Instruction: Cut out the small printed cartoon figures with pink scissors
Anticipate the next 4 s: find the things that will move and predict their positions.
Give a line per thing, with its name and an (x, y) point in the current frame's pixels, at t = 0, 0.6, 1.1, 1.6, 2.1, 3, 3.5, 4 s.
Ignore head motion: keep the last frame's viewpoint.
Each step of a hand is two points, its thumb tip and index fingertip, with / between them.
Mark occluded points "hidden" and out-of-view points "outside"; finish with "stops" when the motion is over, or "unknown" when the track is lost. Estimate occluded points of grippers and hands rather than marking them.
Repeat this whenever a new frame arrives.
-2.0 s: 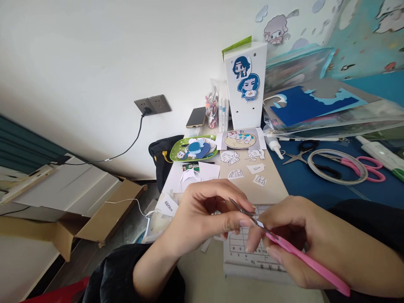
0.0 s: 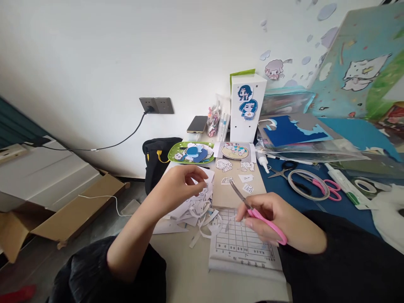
pink-handled scissors: (254, 213) (250, 208) (258, 196) (263, 205) (264, 189) (251, 191) (275, 193) (263, 198)
tiny printed paper cutout: hidden (240, 222) (245, 209) (247, 228) (246, 222) (236, 200) (234, 200) (239, 203)
left hand: (207, 186)/(208, 183) (239, 221)/(239, 195) (245, 205)/(247, 211) (249, 225)/(247, 231) (248, 218)/(244, 225) (238, 197)/(238, 195) (236, 193)/(236, 197) (241, 196)/(240, 202)
right hand: (243, 224)/(240, 224) (236, 215)/(238, 217) (241, 196)/(246, 206) (246, 220)/(248, 219) (247, 197)/(246, 198) (251, 198)/(246, 183) (255, 194)/(245, 200) (236, 206)/(238, 208)

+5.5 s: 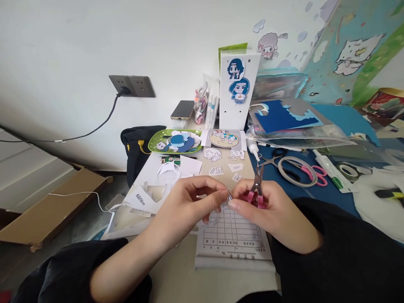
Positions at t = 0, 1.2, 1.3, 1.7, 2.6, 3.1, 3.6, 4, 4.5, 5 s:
pink-handled scissors: (256, 192) (248, 215) (249, 217) (248, 222) (250, 224) (251, 224) (249, 223) (247, 217) (232, 228) (229, 219)
tiny printed paper cutout: (230, 197) (217, 196) (216, 198) (216, 204) (216, 206) (215, 205) (215, 206) (197, 186) (196, 174) (199, 176)
left hand: (230, 193)/(227, 201) (216, 188)/(214, 200) (216, 191)/(213, 201) (215, 197)/(210, 207) (214, 200)/(210, 210) (214, 200)/(209, 210) (214, 200)/(209, 210) (192, 184)/(192, 191) (191, 171)/(192, 179) (193, 178)/(194, 181)
right hand: (231, 204)/(234, 208) (234, 236)/(229, 229) (236, 235)/(226, 230) (240, 236)/(224, 233) (243, 235)/(226, 236) (243, 235)/(226, 238) (243, 234)/(227, 238) (237, 237)/(224, 231) (224, 238)/(226, 237) (230, 213)/(225, 209)

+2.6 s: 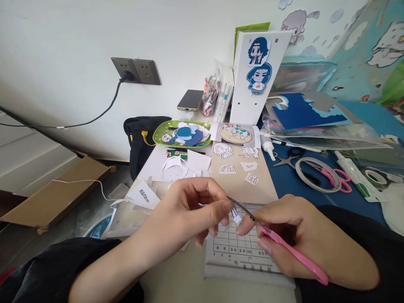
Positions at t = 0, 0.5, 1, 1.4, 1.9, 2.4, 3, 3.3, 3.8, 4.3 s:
pink-handled scissors: (270, 233) (270, 233) (268, 231) (267, 225) (247, 234) (243, 224) (245, 224) (250, 222) (274, 218) (277, 216)
tiny printed paper cutout: (235, 213) (235, 213) (234, 213) (215, 189) (212, 173) (215, 176) (217, 181) (206, 167) (213, 174) (225, 189)
left hand: (233, 205)/(228, 217) (232, 206)/(228, 218) (232, 205)/(227, 217) (209, 186)/(209, 194) (207, 170)/(206, 179) (209, 179)/(209, 182) (213, 185)/(212, 185) (207, 164)/(202, 174) (212, 169)/(209, 179) (227, 185)/(223, 193)
right hand: (260, 245)/(241, 245) (261, 245)/(241, 247) (261, 243)/(242, 247) (255, 248)/(239, 239) (238, 246)/(239, 244) (243, 218)/(237, 212) (246, 215)/(240, 211) (243, 228)/(246, 226) (263, 241)/(252, 241) (270, 241)/(258, 243)

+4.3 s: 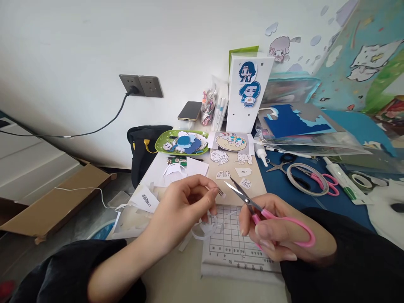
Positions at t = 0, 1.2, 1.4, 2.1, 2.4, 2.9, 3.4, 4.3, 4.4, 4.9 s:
pink-handled scissors: (261, 214) (252, 225) (250, 225) (249, 228) (252, 223) (255, 218) (257, 213) (255, 208) stops
left hand: (221, 189)/(218, 196) (221, 196)/(225, 201) (221, 197)/(225, 203) (221, 194)/(220, 202) (223, 194)/(224, 198) (210, 188)/(215, 192) (204, 180)/(205, 193) (195, 178)/(194, 187) (188, 173)/(179, 197) (202, 190)/(200, 187)
right hand: (254, 234)/(246, 238) (237, 262)/(238, 245) (234, 262)/(236, 243) (230, 260)/(237, 248) (236, 251)/(241, 244) (240, 241)/(242, 238) (240, 227)/(244, 233) (239, 221)/(243, 225) stops

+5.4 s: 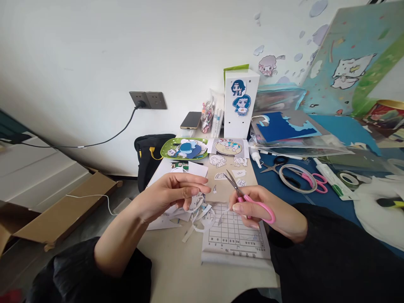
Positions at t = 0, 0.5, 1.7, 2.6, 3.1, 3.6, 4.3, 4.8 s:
pink-handled scissors: (245, 199) (246, 199) (259, 183) (259, 192) (262, 189) (259, 191) (259, 194) (259, 195)
small printed paper piece: hidden hidden (243, 189) (242, 206) (239, 200) (237, 199) (238, 204) (238, 204)
left hand: (200, 192)/(207, 183) (191, 191)/(182, 199) (242, 191)/(229, 180) (245, 214)/(234, 196) (240, 198)/(241, 207) (238, 202)/(231, 209) (238, 205)/(234, 211) (239, 204)/(234, 210)
right hand: (231, 208)/(235, 213) (232, 207)/(236, 212) (242, 188)/(239, 186) (244, 214)/(245, 206) (241, 202)/(244, 200) (240, 204)/(241, 201) (240, 212)/(242, 207) (238, 210)/(241, 206)

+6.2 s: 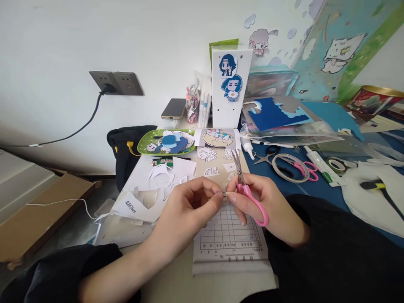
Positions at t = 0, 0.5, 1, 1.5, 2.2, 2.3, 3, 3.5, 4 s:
pink-handled scissors: (246, 190) (247, 191) (245, 193) (247, 214) (250, 225) stops
small printed paper piece: (225, 194) (224, 192) (225, 200) (217, 186) (219, 199) (219, 199) hidden hidden hidden
left hand: (226, 192)/(223, 200) (224, 194)/(224, 205) (224, 202)/(227, 213) (217, 189)/(212, 202) (221, 199)/(214, 214) stops
right hand: (226, 195)/(234, 202) (226, 199)/(233, 202) (227, 202)/(234, 206) (232, 237)/(224, 225) (233, 249)/(221, 235) (233, 249)/(222, 236) (236, 248)/(218, 234) (236, 245)/(218, 235) (239, 240)/(220, 237)

